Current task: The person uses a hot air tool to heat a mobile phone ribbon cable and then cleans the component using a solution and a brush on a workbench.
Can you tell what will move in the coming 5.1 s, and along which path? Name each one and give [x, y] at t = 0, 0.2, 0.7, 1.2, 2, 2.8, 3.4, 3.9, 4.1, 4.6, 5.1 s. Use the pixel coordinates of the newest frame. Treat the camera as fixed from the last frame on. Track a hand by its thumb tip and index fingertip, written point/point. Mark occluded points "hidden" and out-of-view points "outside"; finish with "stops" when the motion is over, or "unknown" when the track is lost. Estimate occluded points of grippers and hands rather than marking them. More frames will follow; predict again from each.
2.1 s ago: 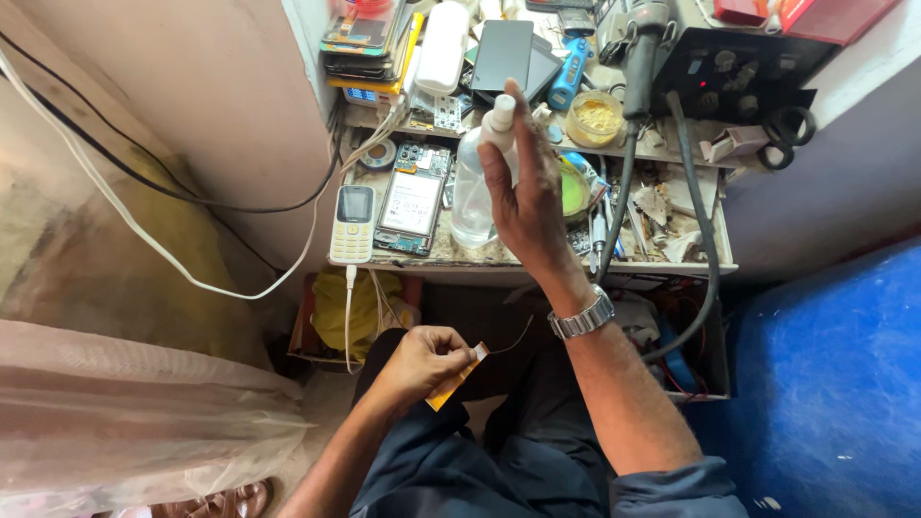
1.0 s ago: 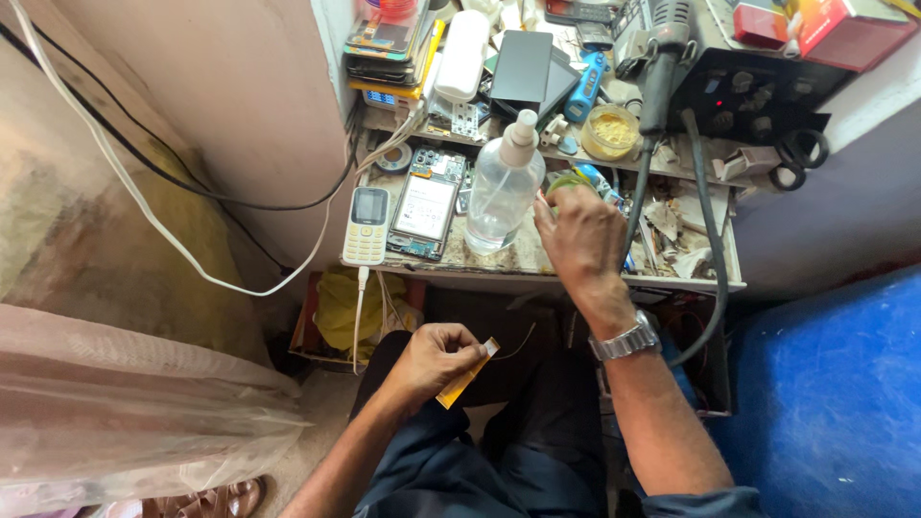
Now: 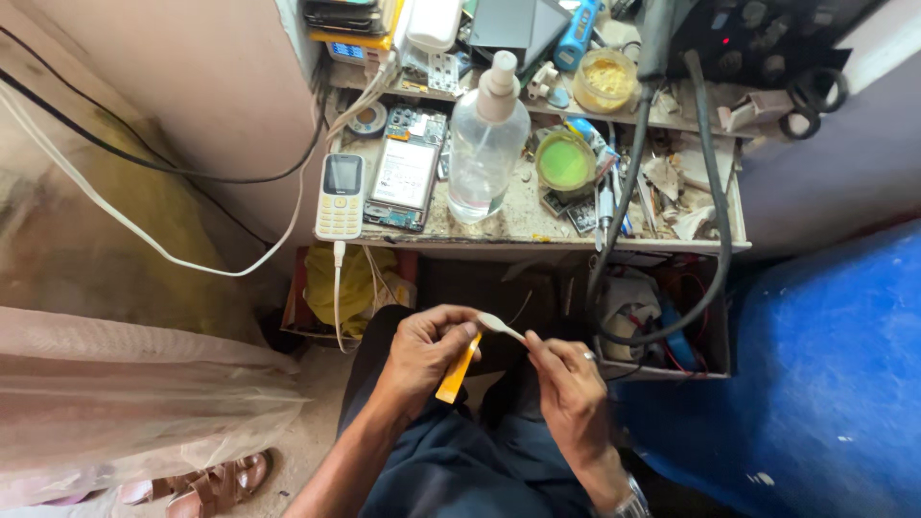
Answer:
orange ribbon cable: [459, 367] [472, 368] [475, 374] [470, 372] [471, 364] [479, 365] [485, 368] [476, 363] [473, 363] [449, 354] [435, 349]
red and white toothbrush: [528, 342] [522, 331] [525, 336] [538, 331] [530, 321] [517, 319] [527, 327] [542, 319] [526, 308] [583, 144] [532, 104]
left hand: [472, 326]/[481, 322] [476, 328]/[484, 327] [484, 336]/[493, 332] [483, 329]/[491, 330] [482, 324]/[491, 319] [485, 326]/[494, 323] [494, 330]/[505, 322] [488, 330]/[499, 322] [484, 328]/[496, 322] [459, 316]/[468, 315] [444, 311]/[455, 308]
right hand: [534, 355]/[529, 328] [526, 345]/[523, 319] [537, 348]/[525, 325] [552, 336]/[538, 317] [548, 333]/[534, 315] [529, 330]/[516, 310] [540, 337]/[528, 319] [535, 334]/[533, 316] [521, 325]/[509, 316] [514, 172]/[555, 127] [473, 112]/[503, 76]

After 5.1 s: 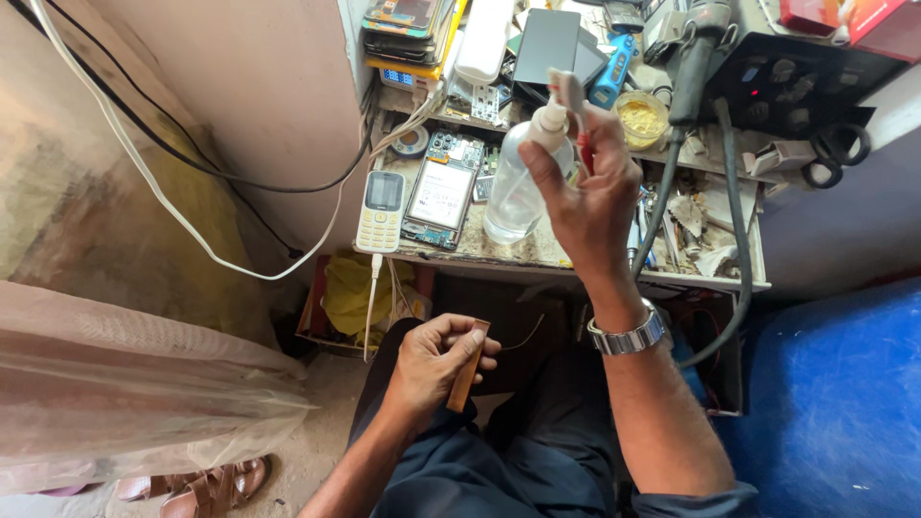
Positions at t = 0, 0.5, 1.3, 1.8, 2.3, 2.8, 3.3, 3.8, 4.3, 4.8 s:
orange ribbon cable: [466, 368] [475, 348] [507, 378] [502, 390] [502, 384] [491, 376] [492, 378] [494, 373] [494, 384] [492, 380]
red and white toothbrush: [584, 144] [689, 268] [625, 374] [583, 366] [589, 347] [665, 156] [622, 147] [633, 293] [553, 357] [576, 344]
clear plastic spray bottle: [528, 174] [596, 350] [582, 430] [570, 417] [570, 405] [591, 219] [567, 184] stops
left hand: [478, 331]/[487, 330] [486, 308]/[489, 305] [533, 338]/[532, 330] [535, 345]/[535, 347] [535, 341]/[536, 343] [516, 341]/[519, 342] [515, 345]/[518, 349] [506, 344]/[515, 337] stops
right hand: [529, 147]/[557, 116] [647, 290]/[655, 214] [602, 371]/[589, 341] [557, 361]/[549, 334] [567, 347]/[559, 313] [644, 171]/[648, 116] [587, 143]/[616, 82] [606, 285]/[596, 272] [545, 361]/[542, 328] [567, 349]/[569, 316]

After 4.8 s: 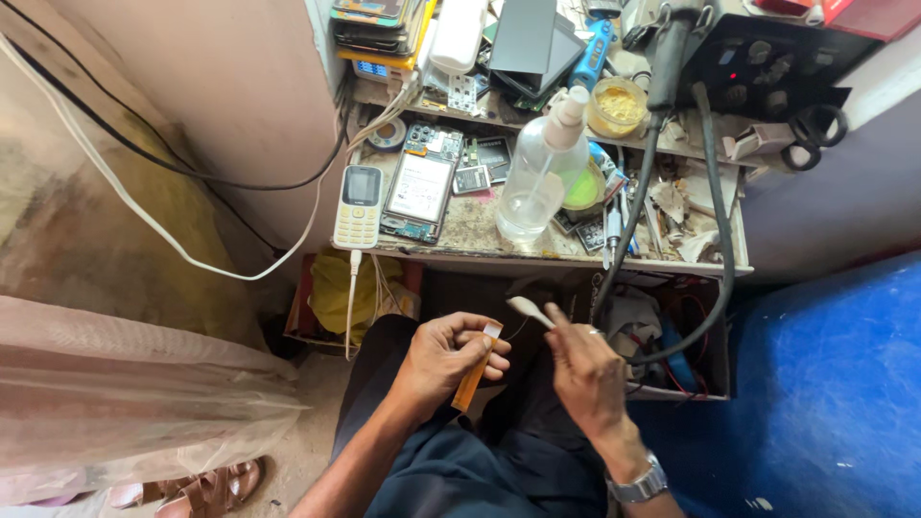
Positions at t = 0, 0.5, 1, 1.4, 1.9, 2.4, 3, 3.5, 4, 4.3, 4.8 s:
orange ribbon cable: [475, 370] [469, 368] [472, 369] [471, 366] [469, 372] [476, 376] [503, 315] [475, 343] [447, 325] [451, 331] [473, 334]
red and white toothbrush: [558, 329] [542, 342] [522, 334] [539, 338] [538, 343] [550, 336] [568, 366] [633, 287] [605, 113] [671, 240] [614, 332]
clear plastic spray bottle: [543, 168] [543, 168] [543, 168] [543, 168] [543, 168] [543, 168] [543, 168] [543, 168] [540, 166] [591, 271] [546, 359]
left hand: [487, 335]/[498, 329] [481, 332]/[490, 324] [485, 331]/[497, 322] [484, 328]/[497, 318] [484, 334]/[495, 322] [496, 351]/[501, 310] [495, 343]/[488, 312] [473, 319]/[480, 312] [453, 306]/[463, 300] [462, 313]/[472, 306] [485, 322]/[488, 316]
right hand: [549, 335]/[550, 302] [533, 343]/[531, 309] [517, 340]/[512, 304] [531, 344]/[528, 311] [527, 349]/[526, 315] [522, 347]/[511, 336] [546, 345]/[539, 339] [584, 266]/[593, 253] [543, 138]/[562, 109] [618, 251]/[636, 195] [565, 338]/[591, 283]

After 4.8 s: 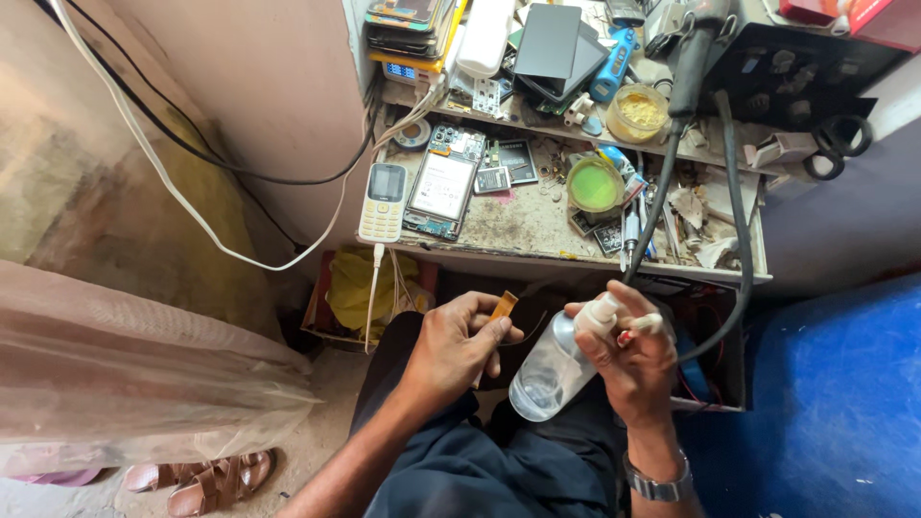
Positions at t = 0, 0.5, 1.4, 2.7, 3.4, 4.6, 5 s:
orange ribbon cable: [491, 331] [499, 342] [487, 347] [479, 356] [484, 363] [478, 359] [467, 352]
red and white toothbrush: [630, 334] [558, 357] [602, 316] [543, 335] [547, 339] [549, 333] [571, 333]
clear plastic spray bottle: [561, 360] [549, 364] [565, 354] [569, 177] stops
left hand: [503, 320]/[506, 315] [511, 335]/[514, 323] [502, 335]/[509, 323] [497, 328]/[507, 317] [500, 340]/[513, 326] [492, 336]/[505, 316] [481, 329]/[490, 308]
right hand: [581, 338]/[609, 286] [528, 347]/[540, 309] [558, 322]/[584, 274] [542, 330]/[545, 327] [543, 330]/[544, 329] [543, 322]/[546, 323] [567, 326]/[573, 327]

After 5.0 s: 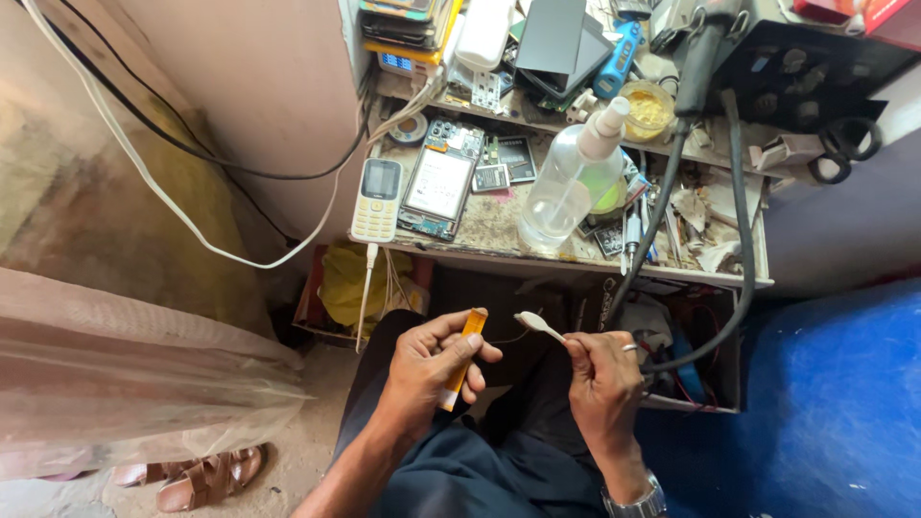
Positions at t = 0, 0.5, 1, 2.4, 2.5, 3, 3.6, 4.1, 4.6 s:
red and white toothbrush: [567, 342] [545, 345] [522, 337] [512, 331] [532, 336] [514, 328] [527, 329] [525, 330] [499, 318]
right hand: [563, 335]/[569, 335] [541, 333]/[543, 333] [525, 331]/[526, 331] [508, 331]/[508, 316] [521, 333]/[523, 319] [508, 331]/[509, 316] [518, 328]/[518, 314] [517, 328]/[516, 314] [497, 322]/[499, 309]

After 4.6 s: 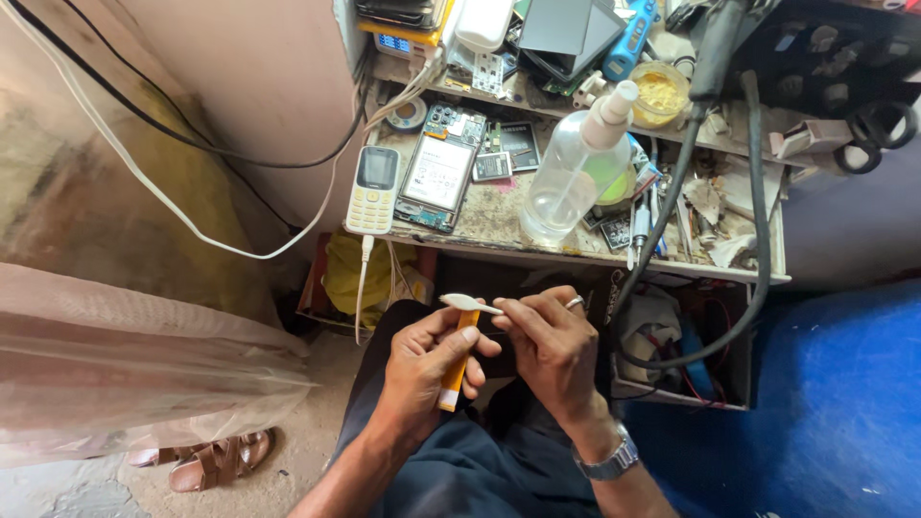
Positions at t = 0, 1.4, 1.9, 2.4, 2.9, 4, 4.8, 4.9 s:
orange ribbon cable: [458, 360] [463, 364] [460, 375] [456, 374] [454, 370] [467, 377] stops
red and white toothbrush: [504, 312] [525, 316] [516, 332] [504, 328] [535, 325] [537, 333] [506, 334] [523, 337]
left hand: [470, 330]/[482, 307] [464, 325]/[478, 314] [463, 333]/[479, 326] [462, 335]/[477, 329] [459, 330]/[474, 320] [471, 335]/[488, 327] [476, 339]/[491, 335] [470, 341]/[487, 335]
right hand: [501, 316]/[504, 303] [514, 330]/[507, 309] [510, 333]/[495, 304] [505, 332]/[489, 304] [530, 327]/[519, 300] [500, 334]/[494, 340] [500, 337]/[497, 324] [509, 334]/[508, 323]

